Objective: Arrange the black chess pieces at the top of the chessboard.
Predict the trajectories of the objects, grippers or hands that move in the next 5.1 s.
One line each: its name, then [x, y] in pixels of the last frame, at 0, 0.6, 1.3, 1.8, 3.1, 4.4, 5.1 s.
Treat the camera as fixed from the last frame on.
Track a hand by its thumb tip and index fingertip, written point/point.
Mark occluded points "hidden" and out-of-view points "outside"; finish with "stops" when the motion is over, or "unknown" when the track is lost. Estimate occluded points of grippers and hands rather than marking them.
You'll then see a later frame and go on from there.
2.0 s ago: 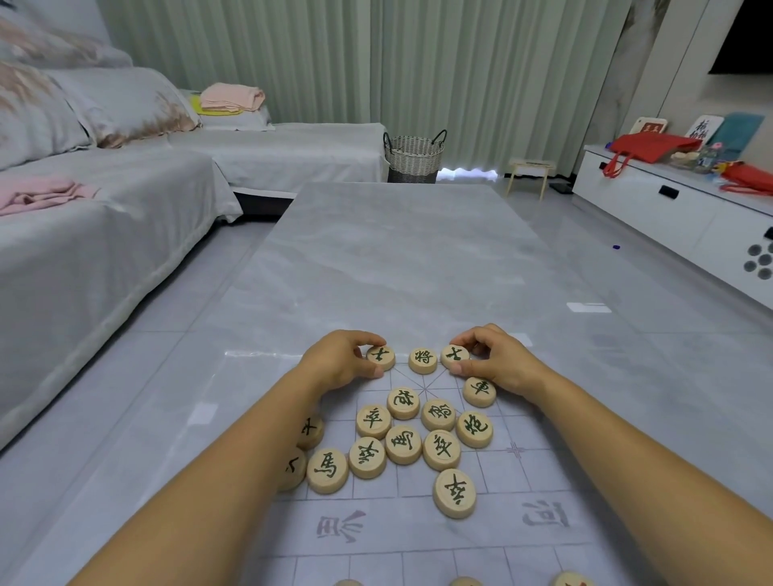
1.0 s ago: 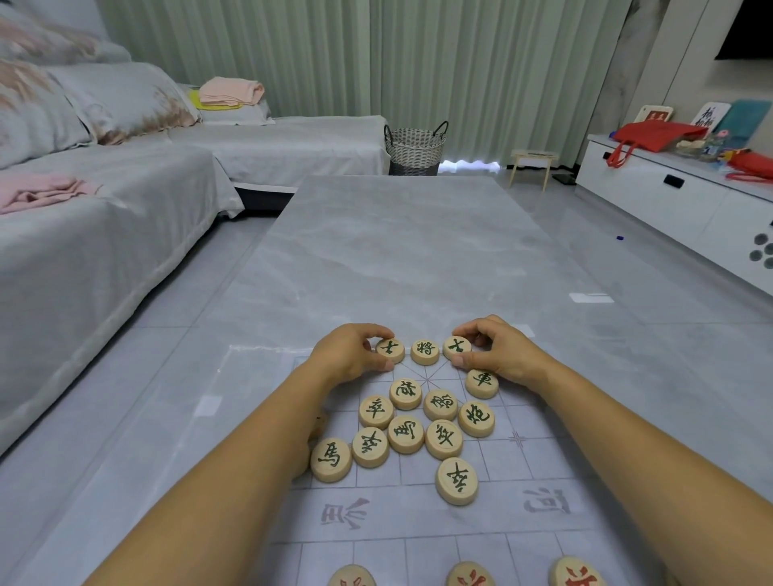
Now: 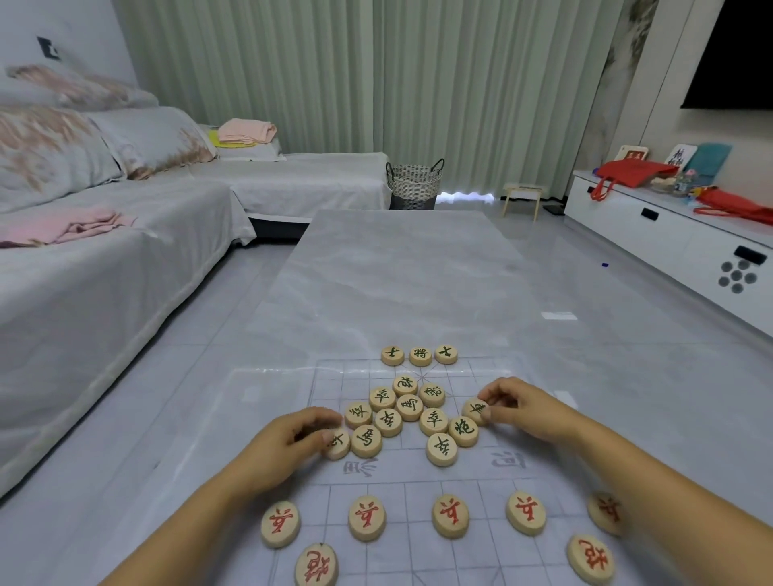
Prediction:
black elephant piece (象): [295, 436] [304, 442] [303, 439] [304, 439] [320, 382] [367, 355] [368, 355]
black elephant piece (象): [431, 394] [430, 390] [512, 389] [518, 393] [472, 355] stops
left hand: [335, 429]/[347, 415] [306, 417]/[314, 417] [326, 430]/[324, 412] [332, 461]/[313, 418] [327, 389]/[316, 372] [371, 357]/[358, 344] [371, 357]/[362, 343]
right hand: [479, 411]/[476, 401] [424, 396]/[424, 375] [507, 399]/[503, 373] [511, 403]/[511, 383] [466, 358]/[472, 344] stops

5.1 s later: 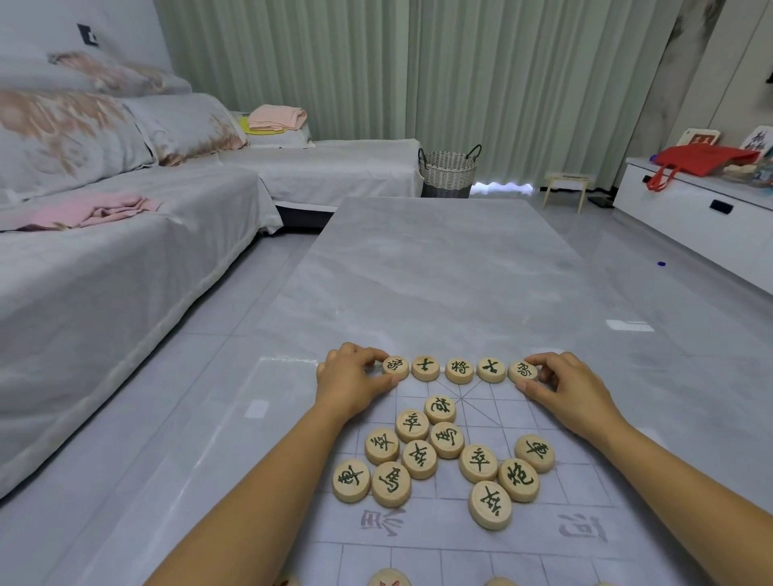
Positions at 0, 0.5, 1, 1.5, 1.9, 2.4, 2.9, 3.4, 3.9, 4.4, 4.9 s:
black horse piece (馬): [446, 439] [446, 439] [446, 439] [446, 439] [446, 439] [446, 439] [446, 439] [446, 439] [485, 391] [571, 401] [569, 400]
left hand: [399, 369]/[388, 351] [392, 373]/[393, 348] [396, 380]/[380, 360] [397, 366]/[388, 347] [398, 364]/[389, 344] [382, 370]/[374, 346] [345, 420]/[344, 430] [340, 420]/[337, 432] [341, 420]/[336, 430] [359, 508]/[360, 437] [498, 493]/[493, 449]
right hand: [516, 378]/[522, 360] [515, 378]/[522, 360] [516, 376]/[522, 359] [515, 376]/[522, 358] [515, 376]/[523, 358] [528, 369]/[535, 350] [547, 366]/[542, 366] [482, 408]/[484, 405] [471, 396]/[476, 377] [553, 404]/[572, 397] [559, 404]/[570, 392]

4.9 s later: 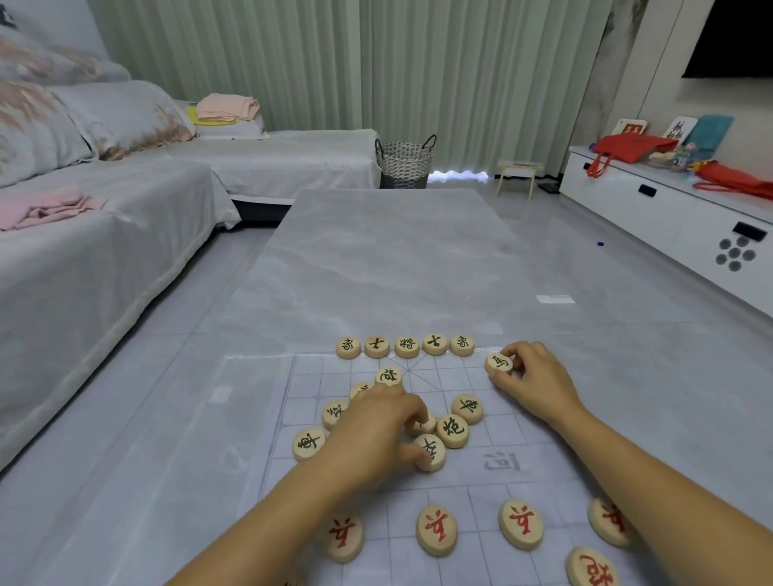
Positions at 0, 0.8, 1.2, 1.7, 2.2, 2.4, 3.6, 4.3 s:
black horse piece (馬): [499, 364] [499, 364] [499, 363] [499, 363] [499, 357] [493, 350] [489, 343] [489, 343]
black horse piece (馬): [345, 444] [345, 444] [345, 444] [350, 449] [285, 381] [284, 381] [306, 364] [321, 348]
left hand: [433, 441]/[430, 407] [303, 410]/[309, 401] [321, 430]/[324, 426] [361, 461]/[362, 418] [298, 388]/[282, 371] [297, 390]/[283, 370] [315, 364]/[302, 347] [327, 347]/[312, 331]
right hand: [490, 368]/[500, 357] [489, 369]/[501, 359] [488, 367]/[499, 359] [488, 368]/[500, 359] [489, 361]/[501, 352] [483, 350]/[496, 341] [484, 347]/[491, 333] [484, 346]/[491, 332]

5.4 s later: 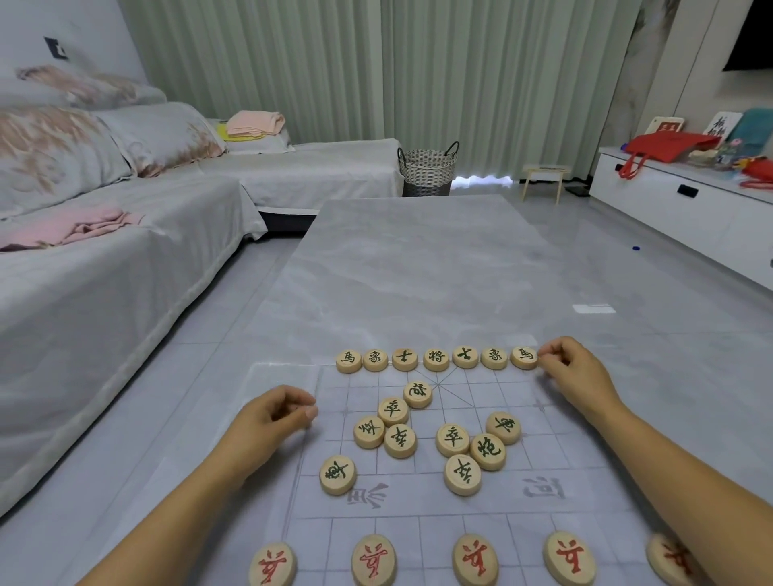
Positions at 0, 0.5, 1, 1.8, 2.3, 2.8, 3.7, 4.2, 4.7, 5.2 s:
black chariot piece (車): [504, 426] [501, 427] [560, 422] [558, 374] [552, 356] stops
black chariot piece (車): [337, 475] [337, 475] [341, 480] [314, 453] [314, 451] [308, 404] [321, 363] stops
left hand: [316, 413]/[318, 407] [322, 454]/[314, 445] [373, 496]/[335, 465] [318, 473]/[325, 429] [324, 471]/[325, 426] [312, 413]/[305, 373] [327, 364]/[318, 348] [330, 359]/[313, 347] [329, 361]/[308, 348] [304, 348]/[292, 345]
right hand: [540, 357]/[537, 356] [480, 417]/[488, 419] [549, 427]/[558, 404] [551, 375]/[566, 368] [547, 355]/[562, 350] [548, 357]/[561, 351] [549, 360]/[559, 352] [548, 358]/[559, 351] [546, 358]/[558, 352] [544, 350]/[572, 344]

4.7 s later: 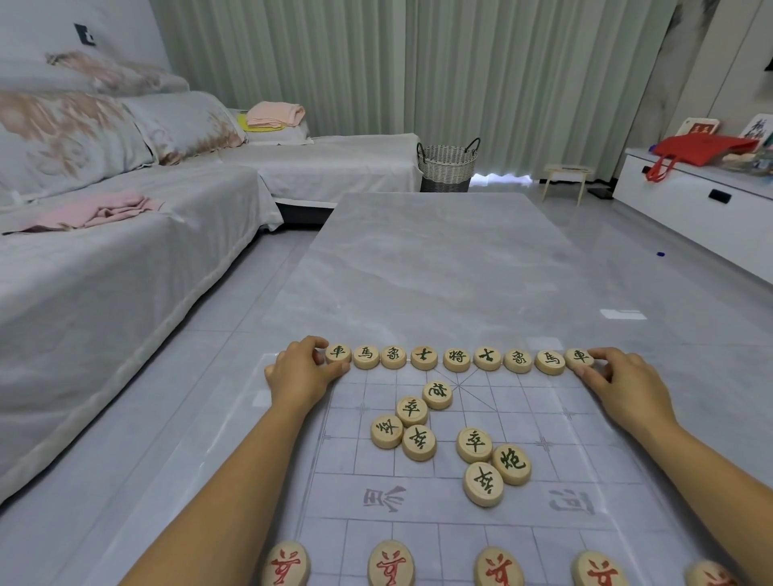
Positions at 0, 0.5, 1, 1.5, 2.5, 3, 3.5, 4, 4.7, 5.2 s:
black cannon piece (炮): [437, 394] [437, 394] [437, 394] [437, 394] [579, 419] [613, 380] [569, 410] stops
black cannon piece (炮): [511, 463] [511, 463] [511, 463] [511, 463] [511, 463] [511, 463] [511, 463] [511, 463] [511, 463] [527, 459]
black soldier piece (卒): [386, 430] [386, 430] [387, 431] [386, 431] [387, 430] [387, 430] [386, 430] [389, 433] [399, 474] [396, 467]
black soldier piece (卒): [411, 410] [411, 410] [411, 410] [411, 410] [411, 410] [411, 410] [411, 410] [411, 410] [439, 426] [438, 441]
black soldier piece (卒): [419, 441] [419, 441] [419, 441] [419, 441] [419, 441] [419, 441] [419, 441] [419, 441] [435, 459] [428, 469]
left hand: [346, 356]/[325, 341] [322, 341]/[309, 338] [394, 445]/[399, 410] [399, 456]/[403, 396] [399, 440]/[392, 407] [399, 445]/[389, 407] [396, 442]/[389, 409] [404, 461]/[395, 385] [445, 405]/[437, 393] [531, 454]/[512, 420]
right hand: [574, 364]/[586, 358] [573, 356]/[602, 351] [587, 356]/[604, 353] [484, 363]/[481, 358] [562, 425]/[577, 404] [599, 382]/[599, 366] [565, 423]/[559, 388] [560, 419]/[564, 387] [563, 408]/[564, 389] [563, 410]/[563, 393]

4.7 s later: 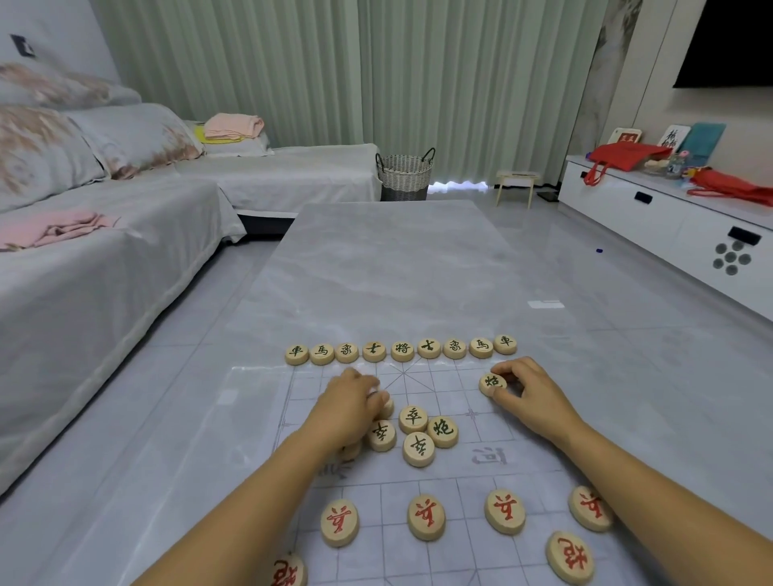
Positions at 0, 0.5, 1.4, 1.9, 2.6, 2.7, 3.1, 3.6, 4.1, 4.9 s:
black cannon piece (炮): [443, 431] [456, 427] [315, 393] stops
black soldier piece (卒): [413, 419] [413, 419] [413, 419] [413, 419] [413, 419] [413, 419] [413, 419] [413, 419] [425, 419] [534, 404]
left hand: [387, 388]/[383, 379] [457, 421]/[445, 396] [319, 398]/[317, 371] [325, 403]/[313, 373] [330, 397]/[315, 376] [331, 397]/[313, 376] [313, 389]/[300, 374] [314, 386]/[302, 377] stops
right hand: [487, 383]/[489, 368] [487, 386]/[489, 371] [487, 387]/[488, 374] [488, 387]/[489, 373] [490, 383]/[489, 358] [467, 390]/[463, 367] [417, 422]/[405, 398] [477, 415]/[464, 396] [431, 428]/[426, 402] [530, 420]/[529, 394]

